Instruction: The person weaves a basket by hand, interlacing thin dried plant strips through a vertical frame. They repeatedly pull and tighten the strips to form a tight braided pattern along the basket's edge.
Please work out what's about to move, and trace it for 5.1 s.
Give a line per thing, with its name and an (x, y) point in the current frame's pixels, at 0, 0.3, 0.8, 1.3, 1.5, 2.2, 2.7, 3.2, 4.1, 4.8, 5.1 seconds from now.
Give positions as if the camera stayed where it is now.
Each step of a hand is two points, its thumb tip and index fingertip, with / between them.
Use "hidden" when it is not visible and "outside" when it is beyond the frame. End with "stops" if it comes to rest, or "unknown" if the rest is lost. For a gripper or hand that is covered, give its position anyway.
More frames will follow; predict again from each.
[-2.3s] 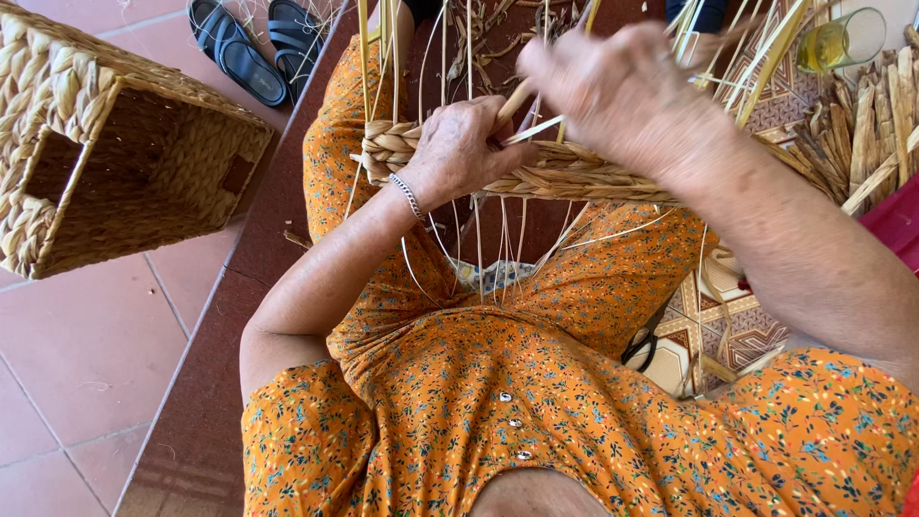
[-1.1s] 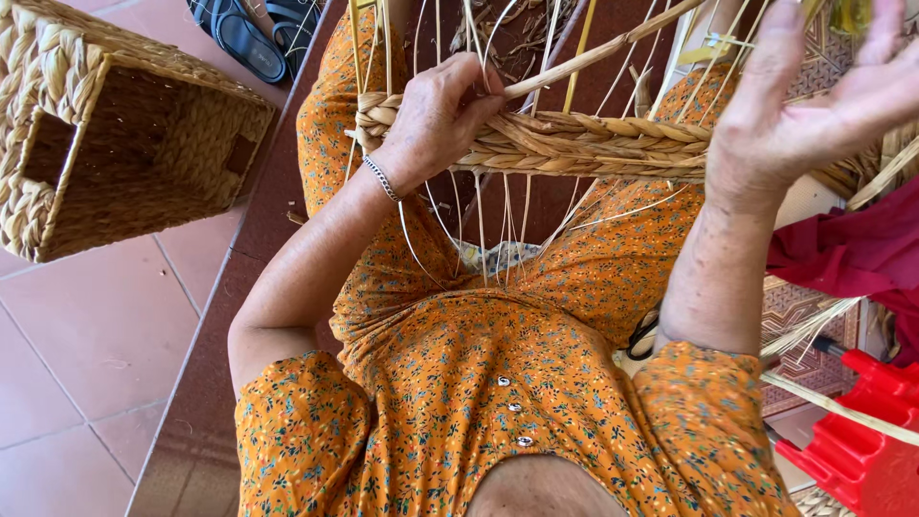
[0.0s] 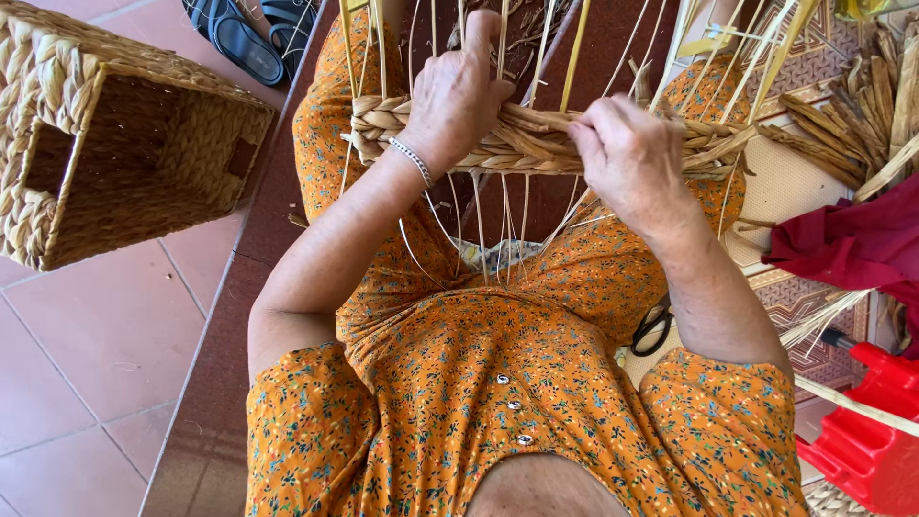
partly woven basket with upright stakes: (543, 139) (549, 138) (579, 139) (578, 131) (571, 123) (551, 118) (540, 122) (542, 119) (551, 124) stops
tan dried plant strand: (553, 126) (594, 125) hidden hidden hidden (729, 143) (716, 149) (715, 150) (543, 57) (605, 30) (547, 55)
thin pale plant strip: hidden hidden hidden hidden hidden (375, 305) hidden hidden (558, 91) (593, 2) (529, 10)
left hand: (505, 85)/(487, 30) (509, 85)/(487, 6) (509, 97)/(506, 89) (496, 96)/(492, 88) (499, 81)/(495, 68) (491, 122)/(487, 112) (495, 69)/(489, 11) (504, 102)/(532, 67) (545, 113)/(516, 95) (526, 65)/(516, 58) (523, 85)/(521, 68)
right hand: (570, 124)/(583, 132) (628, 136)/(655, 146) (853, 149)/(855, 148) (861, 118)/(863, 114) (868, 84)/(855, 91) (516, 96)/(539, 93) (539, 133)/(557, 105) (553, 119)/(558, 107) (583, 34)/(598, 18) (766, 13)/outside (612, 44)/(596, 17)

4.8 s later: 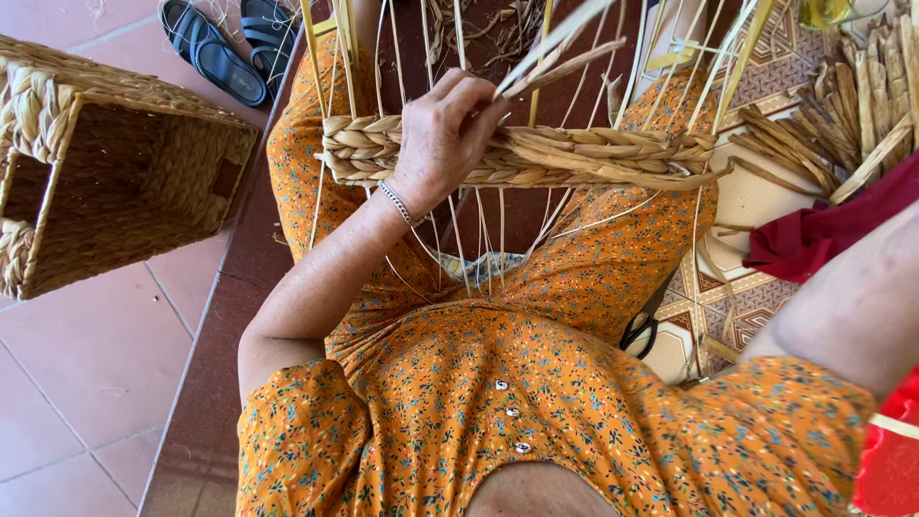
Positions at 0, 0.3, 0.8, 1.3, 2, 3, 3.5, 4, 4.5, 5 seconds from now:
tan dried plant strand: (567, 68) (513, 92) (585, 37) (584, 44) (592, 54) (638, 139) (596, 104) (524, 49) (576, 49) (583, 89)
thin pale plant strip: (553, 43) (493, 52) (470, 47) hidden hidden hidden hidden hidden hidden hidden
left hand: (496, 101)/(485, 95) (493, 120)/(488, 105) (478, 116)/(488, 103) (507, 120)/(497, 89) (491, 123)/(479, 117) (495, 99)/(508, 74) (520, 124)/(523, 111) (499, 92)/(503, 86) (498, 103)/(508, 84) (506, 141)/(522, 114)
right hand: (712, 51)/(719, 23) (571, 82)/(553, 58) (514, 116)/(541, 105) (524, 109)/(555, 113) (524, 116)/(559, 125) (664, 187)/(684, 184) (652, 113)/(663, 100) (542, 67)/(531, 49) (586, 74)/(577, 68) (595, 119)/(580, 126)

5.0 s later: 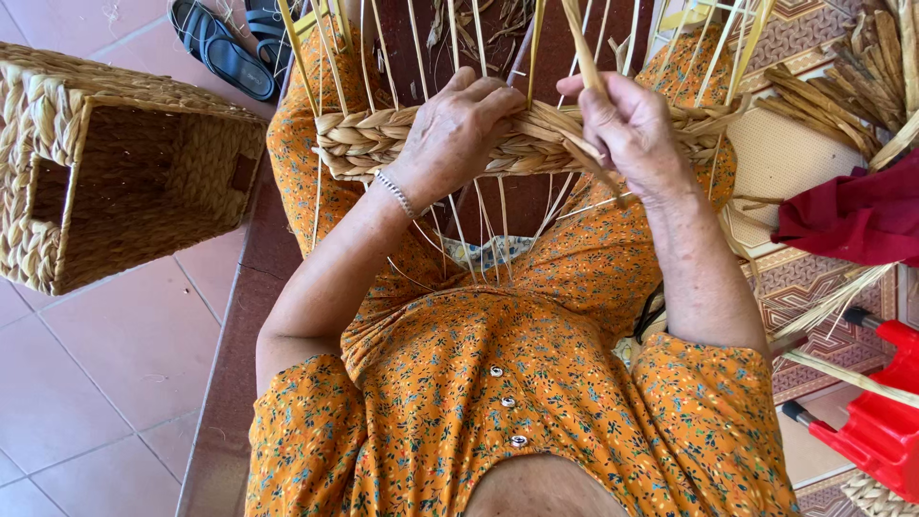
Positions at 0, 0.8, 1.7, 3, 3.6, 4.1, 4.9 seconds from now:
tan dried plant strand: (586, 60) (671, 151) (665, 158) (581, 66) (512, 46) (545, 45) (623, 123)
left hand: (504, 121)/(520, 92) (311, 87)/(326, 107) (290, 86)/(299, 109) (500, 96)/(495, 87) (494, 83)/(503, 77) (501, 91)/(507, 91) (529, 85)/(511, 36)
right hand: (599, 93)/(583, 101) (704, 172)/(666, 173) (852, 176)/(818, 175) (706, 86)/(609, 120) (566, 34)/(542, 17) (549, 81)/(554, 83) (647, 119)/(643, 119)

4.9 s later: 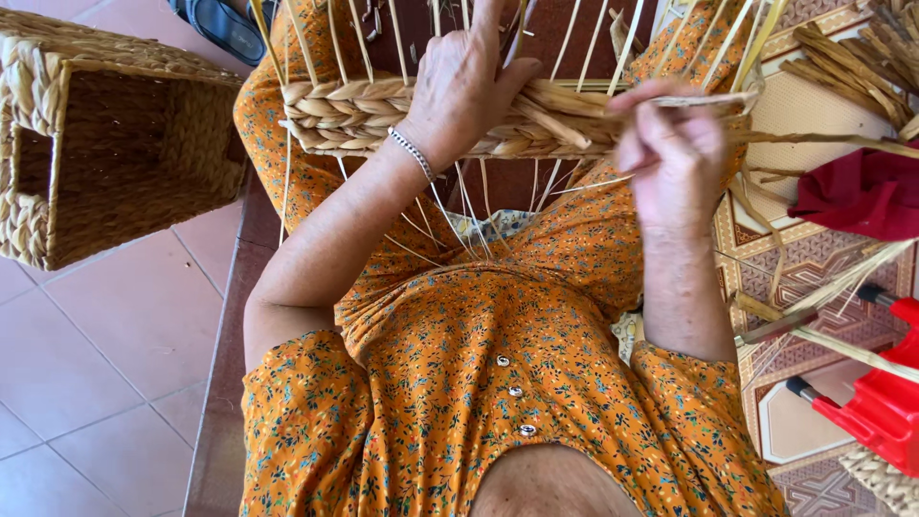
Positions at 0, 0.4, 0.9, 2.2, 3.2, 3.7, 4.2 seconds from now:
partly woven basket with upright stakes: (514, 122) (508, 125) (505, 127) (498, 121) (536, 104) (531, 102) (518, 98)
tan dried plant strand: (632, 103) (688, 132) (700, 151) (704, 156) (664, 147) (659, 119) (750, 110)
left hand: (529, 61)/(508, 6) (549, 62)/(545, 60) (506, 106)/(548, 59) (553, 122)/(552, 101) (560, 66)/(559, 66) (545, 69)/(550, 52) (522, 92)/(515, 83)
right hand: (658, 99)/(654, 99) (548, 130)/(570, 114) (556, 136)/(573, 104) (580, 82)/(614, 72) (840, 77)/(834, 79) (873, 44)/(871, 42) (564, 70)/(586, 67)

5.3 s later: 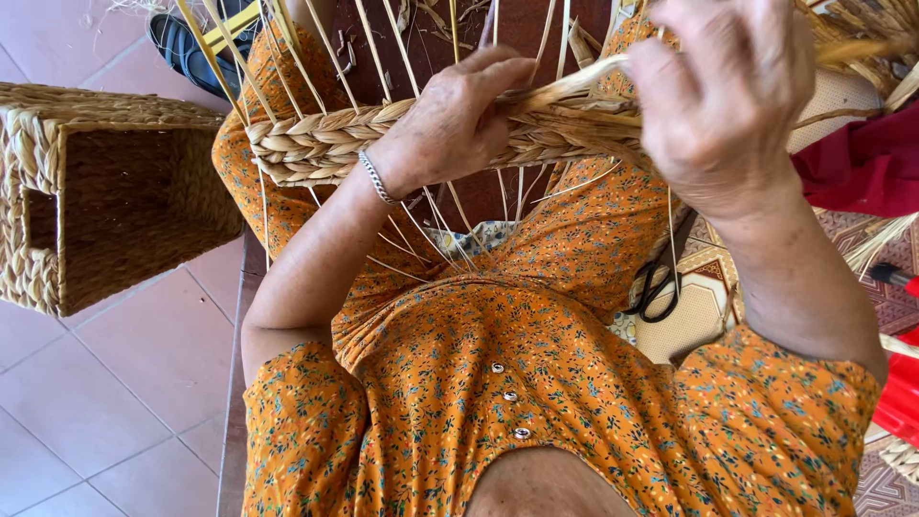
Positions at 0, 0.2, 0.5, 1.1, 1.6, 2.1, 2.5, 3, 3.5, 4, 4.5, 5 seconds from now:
tan dried plant strand: (574, 83) (553, 74) (610, 75) (590, 102) (685, 109) (592, 150) (619, 95) (631, 84) (748, 97) (618, 115) (637, 123) (632, 87)
thin pale plant strip: (589, 75) (572, 76) (617, 75) (593, 110) hidden hidden hidden hidden hidden hidden hidden hidden
left hand: (500, 109)/(526, 69) (527, 134)/(511, 101) (544, 85)/(534, 65) (529, 77)/(518, 70) (503, 52)/(485, 11) (546, 68)/(548, 64) (535, 129)/(568, 70) (581, 122)/(555, 104) (541, 109)/(541, 97) (571, 69)/outside (585, 77)/(605, 57) (621, 121)/(596, 88)
right hand: (642, 63)/(658, 52) (639, 29)/(642, 17) (660, 70)/(682, 62) (576, 112)/(608, 114) (820, 135)/(844, 115) (603, 164)/(617, 154) (675, 76)/(673, 61) (679, 90)/(675, 83) (585, 89)/(603, 80) (624, 103)/(648, 99) (625, 132)/(633, 104) (650, 70)/(654, 75)

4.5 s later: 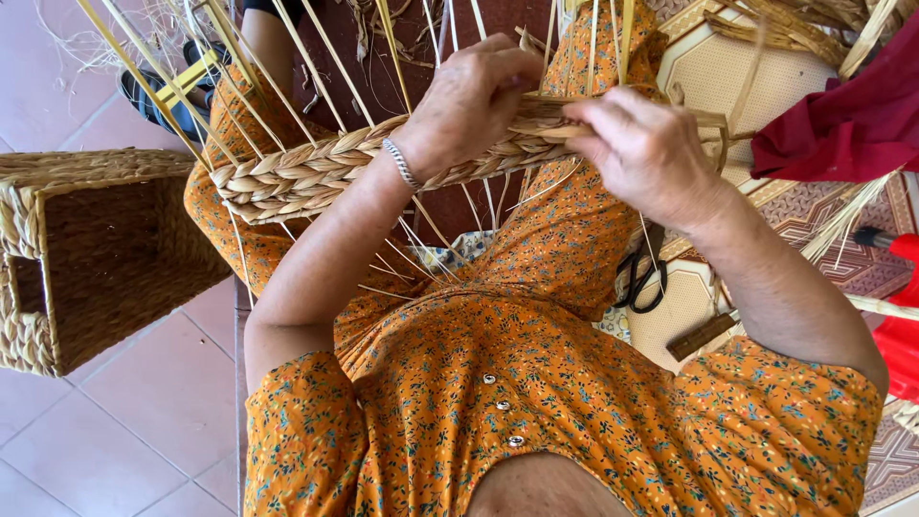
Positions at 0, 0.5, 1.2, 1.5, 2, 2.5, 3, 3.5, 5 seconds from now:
partly woven basket with upright stakes: (424, 158) (414, 154) (413, 161) (401, 176) (397, 170) (402, 165) (411, 166) stops
tan dried plant strand: (574, 129) (565, 97) (585, 135) (605, 155) (607, 146) (591, 163) (602, 174) (594, 123) (758, 135)
left hand: (521, 91)/(536, 71) (562, 129)/(532, 101) (521, 126)/(514, 122) (512, 70)/(500, 48) (512, 71)/(505, 69) (500, 108)/(497, 105) (524, 85)/(497, 85) (533, 81)/(543, 73) (539, 105)/(527, 104)
right hand: (566, 140)/(568, 112) (578, 79)/(583, 82) (548, 92)/(595, 89) (599, 138)/(600, 127) (699, 149)/(713, 101) (548, 111)/(537, 85) (552, 130)/(573, 124) (641, 127)/(651, 121) (568, 109)/(605, 100)

